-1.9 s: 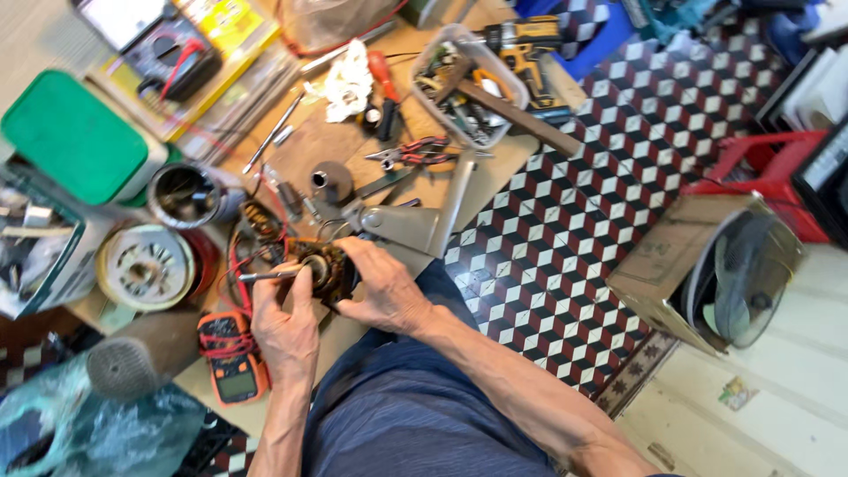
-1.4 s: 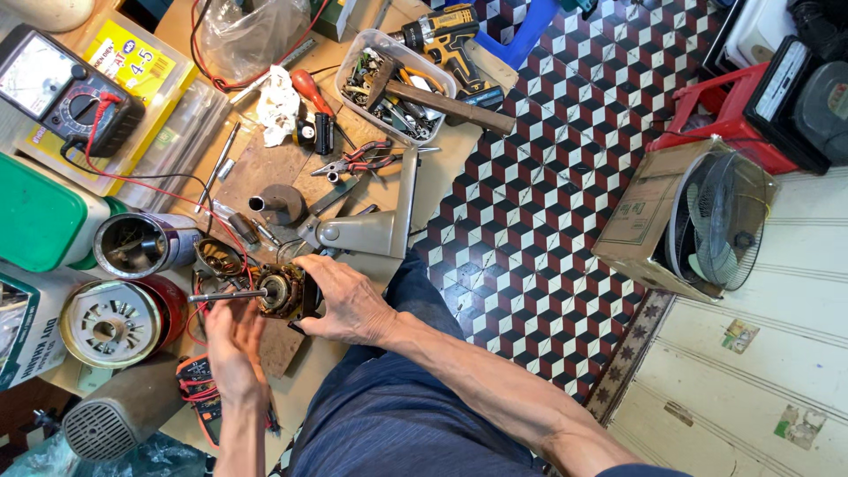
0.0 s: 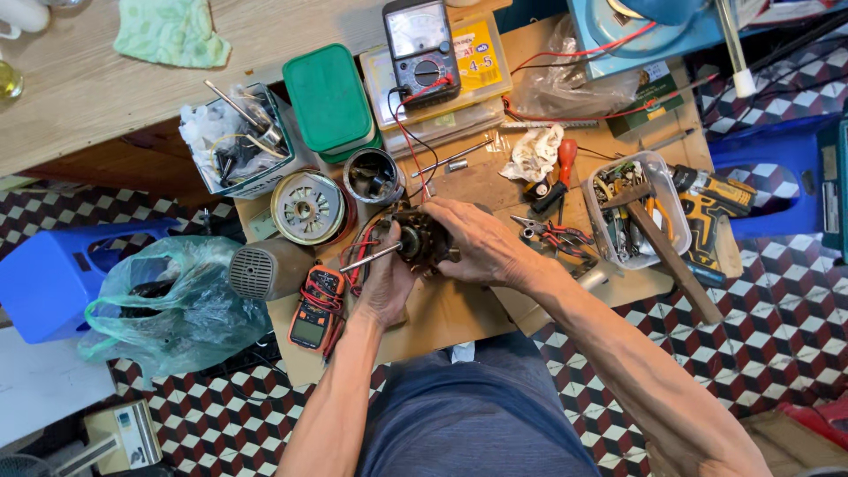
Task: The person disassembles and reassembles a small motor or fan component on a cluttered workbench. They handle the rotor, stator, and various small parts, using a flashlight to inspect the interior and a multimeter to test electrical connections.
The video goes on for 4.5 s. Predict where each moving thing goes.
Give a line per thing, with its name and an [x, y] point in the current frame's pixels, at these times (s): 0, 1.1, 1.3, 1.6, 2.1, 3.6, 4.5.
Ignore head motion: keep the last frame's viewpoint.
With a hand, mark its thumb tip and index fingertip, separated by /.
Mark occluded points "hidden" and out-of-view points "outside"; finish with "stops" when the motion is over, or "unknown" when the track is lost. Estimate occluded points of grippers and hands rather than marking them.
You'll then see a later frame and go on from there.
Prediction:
fan motor with copper windings and shaft: [419, 242] [481, 181] [479, 175] [476, 179] stops
gray fan stand neck with switch panel: [563, 276] [512, 302] stops
left hand: [391, 228]/[417, 219] [472, 175]/[456, 167] [471, 175]/[451, 168] [470, 174]/[451, 165] [465, 183]/[451, 171] [465, 177]/[455, 176] [461, 188]/[460, 186]
right hand: [444, 263]/[428, 205] [499, 209]/[500, 148] [501, 190]/[496, 145] [502, 174]/[489, 163] [490, 181]/[488, 167] [487, 179]/[485, 169] [665, 176]/[621, 174]

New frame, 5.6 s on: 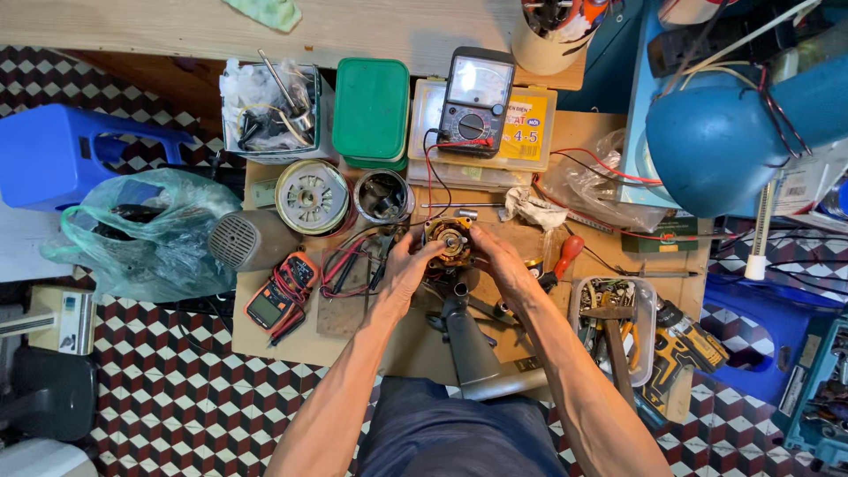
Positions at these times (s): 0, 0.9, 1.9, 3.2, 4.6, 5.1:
fan motor with copper windings and shaft: [450, 241] [448, 244] [459, 234] [471, 223] [443, 239] [432, 232]
gray fan stand neck with switch panel: [474, 355] [474, 355] [474, 355] [474, 355] [474, 355] [500, 326]
left hand: [442, 243]/[437, 230] [431, 236]/[438, 226] [448, 225]/[451, 226] [459, 211]/[459, 210] [427, 233]/[434, 229] [414, 228]/[423, 218]
right hand: [475, 232]/[461, 228] [467, 243]/[466, 233] [602, 239]/[593, 228] [813, 252]/[833, 228] [549, 300]/[555, 281] [519, 332]/[531, 319]

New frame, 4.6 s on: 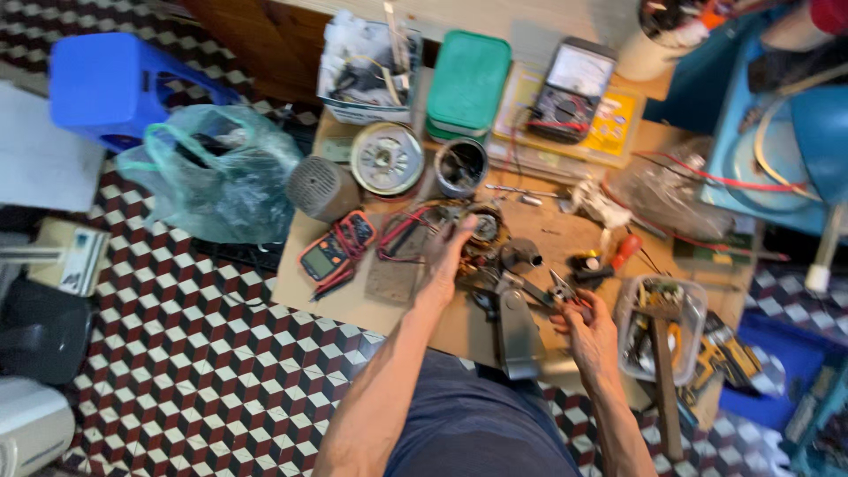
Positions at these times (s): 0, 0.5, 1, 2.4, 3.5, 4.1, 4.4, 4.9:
fan motor with copper windings and shaft: [482, 229] [471, 221] [443, 235] [548, 206] [547, 213] [548, 217] stops
gray fan stand neck with switch panel: [517, 334] [521, 328] [523, 318] [529, 331] stops
black flashlight with white label: [591, 270] [591, 270] [591, 270] [637, 264] [643, 224] [634, 222] stops
left hand: [470, 220]/[473, 218] [456, 213]/[461, 206] [423, 234]/[430, 227] [549, 192]/[536, 195] [543, 200]/[535, 208] [548, 210]/[539, 204] [552, 213]/[541, 205] [548, 220]/[535, 207]
right hand: [572, 308]/[579, 291] [536, 336]/[549, 325] [508, 330]/[527, 323] [632, 263]/[647, 256] [622, 225]/[681, 198] [614, 223]/[669, 191] [615, 223]/[669, 187] [619, 224]/[669, 194]

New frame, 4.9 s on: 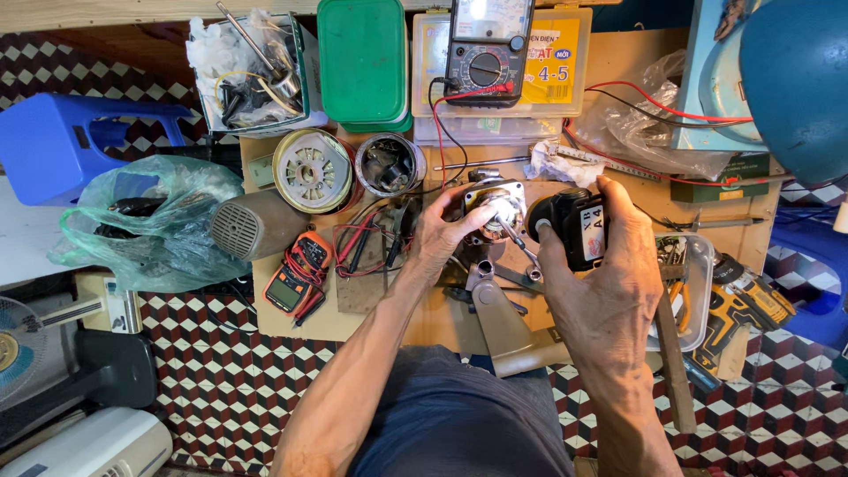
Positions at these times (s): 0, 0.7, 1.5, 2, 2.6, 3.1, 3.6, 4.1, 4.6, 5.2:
fan motor with copper windings and shaft: [494, 211] [492, 208] [491, 206] [489, 205] [489, 203] [489, 203] [489, 204] [473, 206] [456, 203] [463, 207]
black flashlight with white label: [572, 229] [573, 237] [565, 246] [561, 246] [559, 244] [563, 244] [562, 245] [572, 249] [565, 286] [581, 215]
left hand: [487, 213]/[481, 189] [481, 207]/[476, 188] [480, 204]/[476, 188] [478, 202]/[476, 190] [475, 198]/[477, 194] [475, 199]/[476, 193] [475, 199]/[473, 191] [463, 197]/[463, 186] [439, 198]/[442, 188] [448, 202]/[451, 190]
right hand: [547, 231]/[608, 180] [550, 240]/[613, 194] [542, 248]/[604, 201] [540, 250]/[598, 203] [538, 251]/[594, 199] [541, 249]/[597, 199] [539, 250]/[595, 199] [558, 259]/[618, 216] [555, 293]/[594, 264] [570, 231]/[603, 197]

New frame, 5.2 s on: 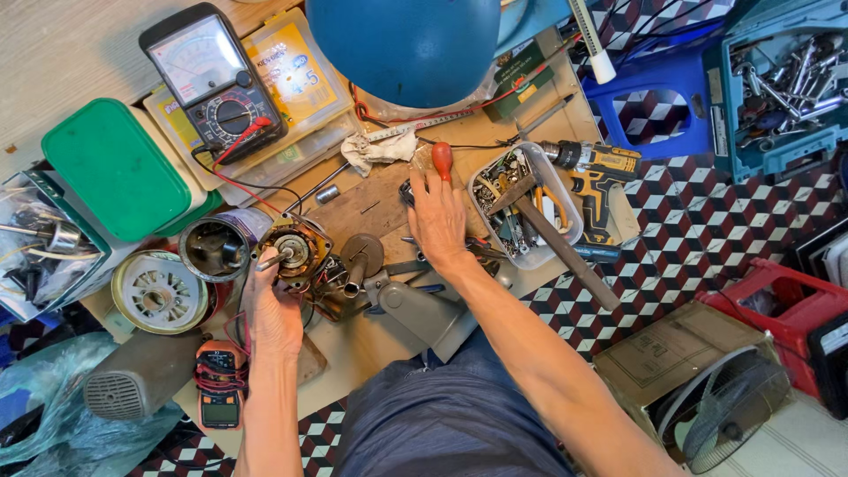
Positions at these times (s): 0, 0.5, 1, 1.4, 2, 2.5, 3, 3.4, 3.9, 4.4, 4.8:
hammer with wooden handle: [559, 246] [559, 246] [559, 246] [559, 246] [559, 246] [559, 246] [567, 244] [568, 254] [605, 222] [583, 222] [583, 219]
right hand: [410, 211]/[412, 168] [531, 253]/[533, 241] [517, 241]/[519, 226] [506, 243]/[509, 236] [511, 242]/[516, 238] [510, 239]/[518, 235] [542, 223]/[552, 210] [540, 231]/[556, 217] [584, 188]/[601, 182] [569, 198]/[577, 187] [522, 189]/[528, 197]

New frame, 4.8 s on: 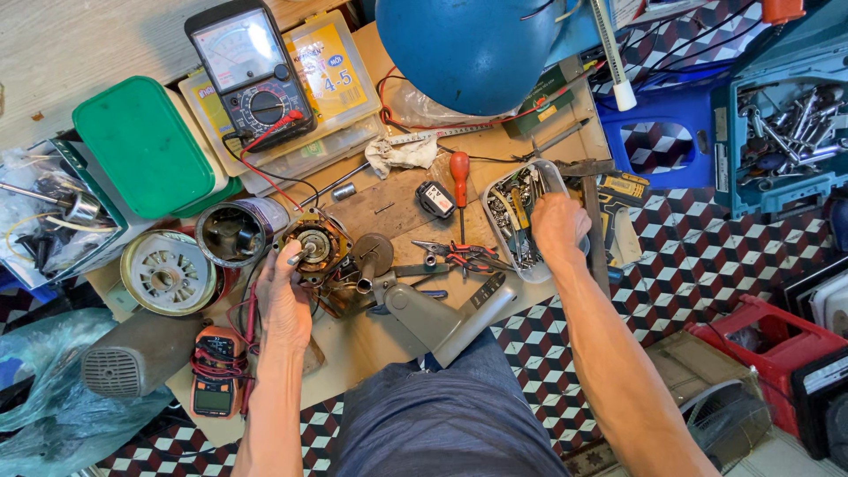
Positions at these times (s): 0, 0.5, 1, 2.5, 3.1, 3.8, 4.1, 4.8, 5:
fan motor with copper windings and shaft: [314, 246] [315, 246] [325, 240] [343, 231] stops
metal loop-handled snips: hidden [528, 219] [556, 252] [407, 224] [394, 230] [390, 227] stops
left hand: [291, 250]/[290, 236] [294, 247]/[295, 235] [303, 240]/[312, 235] [333, 229]/[330, 220] [332, 230]/[328, 222] stops
right hand: [539, 202]/[544, 210] [530, 210]/[542, 212] [557, 203]/[566, 186] [372, 237]/[381, 229] [365, 240]/[372, 231] [361, 240]/[369, 229] stops

